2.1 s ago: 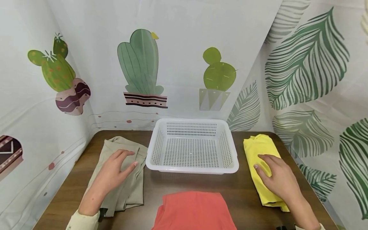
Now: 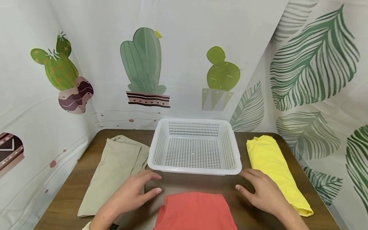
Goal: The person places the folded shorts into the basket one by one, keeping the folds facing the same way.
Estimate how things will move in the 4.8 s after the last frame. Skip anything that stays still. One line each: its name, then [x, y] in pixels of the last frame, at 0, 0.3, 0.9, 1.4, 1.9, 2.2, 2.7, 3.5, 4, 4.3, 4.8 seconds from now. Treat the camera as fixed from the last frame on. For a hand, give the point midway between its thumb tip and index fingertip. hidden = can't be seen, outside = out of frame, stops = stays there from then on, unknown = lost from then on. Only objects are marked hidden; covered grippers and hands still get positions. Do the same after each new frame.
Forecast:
left hand: [161, 186] [166, 192] [176, 200] [178, 203] [179, 206] [178, 208] [179, 210] [178, 220] stops
right hand: [240, 181] [235, 184] [229, 189] [223, 193] [219, 197] [217, 203] [214, 211] [211, 217] [210, 217] [210, 217] [213, 212]

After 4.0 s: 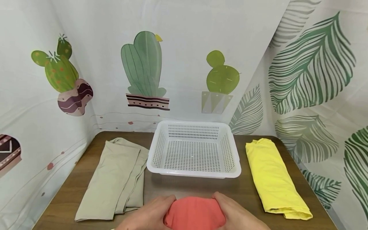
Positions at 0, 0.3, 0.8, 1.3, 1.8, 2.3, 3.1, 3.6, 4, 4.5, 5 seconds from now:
right hand: [210, 220] [210, 221] [213, 216] [212, 216] [207, 220] [209, 220] [210, 217] [209, 218] [210, 216] [210, 216] [214, 213]

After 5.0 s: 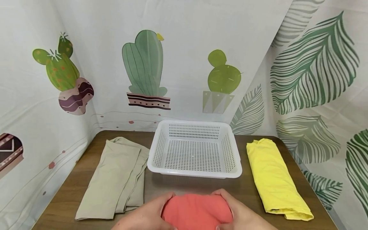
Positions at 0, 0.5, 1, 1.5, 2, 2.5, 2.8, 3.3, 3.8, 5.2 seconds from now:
folded coral red shorts: [197, 218] [198, 214] [199, 212] [199, 209] [199, 205] [199, 199] [199, 196] [200, 191] [200, 187] [203, 174]
left hand: [181, 218] [181, 212] [180, 210] [180, 205] [182, 197] [181, 191] [182, 187] [181, 182] [182, 178] [183, 165]
right hand: [214, 213] [216, 208] [217, 202] [218, 198] [219, 192] [219, 185] [219, 181] [219, 177] [221, 172] [225, 160]

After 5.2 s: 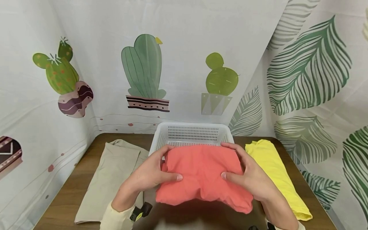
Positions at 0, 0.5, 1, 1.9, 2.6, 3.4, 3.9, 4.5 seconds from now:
folded coral red shorts: [202, 174] [202, 169] [202, 165] [202, 158] [200, 154] [199, 150] stops
left hand: [182, 166] [181, 161] [180, 156] [180, 147] [178, 142] [178, 139] stops
right hand: [224, 160] [224, 155] [225, 152] [225, 144] [222, 141] [222, 137] stops

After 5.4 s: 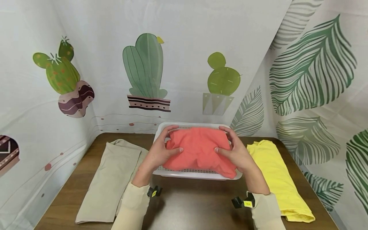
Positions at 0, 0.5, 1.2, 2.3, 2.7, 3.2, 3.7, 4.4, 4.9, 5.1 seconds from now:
left hand: [181, 138] [182, 142] [181, 143] [181, 144] [181, 145] [181, 146] stops
right hand: [219, 139] [218, 141] [216, 143] [214, 144] [214, 145] [213, 145] [212, 146] stops

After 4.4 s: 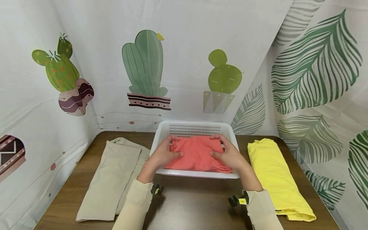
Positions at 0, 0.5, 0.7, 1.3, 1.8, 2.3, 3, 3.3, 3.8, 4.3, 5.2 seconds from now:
left hand: [182, 147] [182, 147] [182, 147] [183, 148] [182, 150] [183, 152] [183, 152] [182, 152] [182, 153] stops

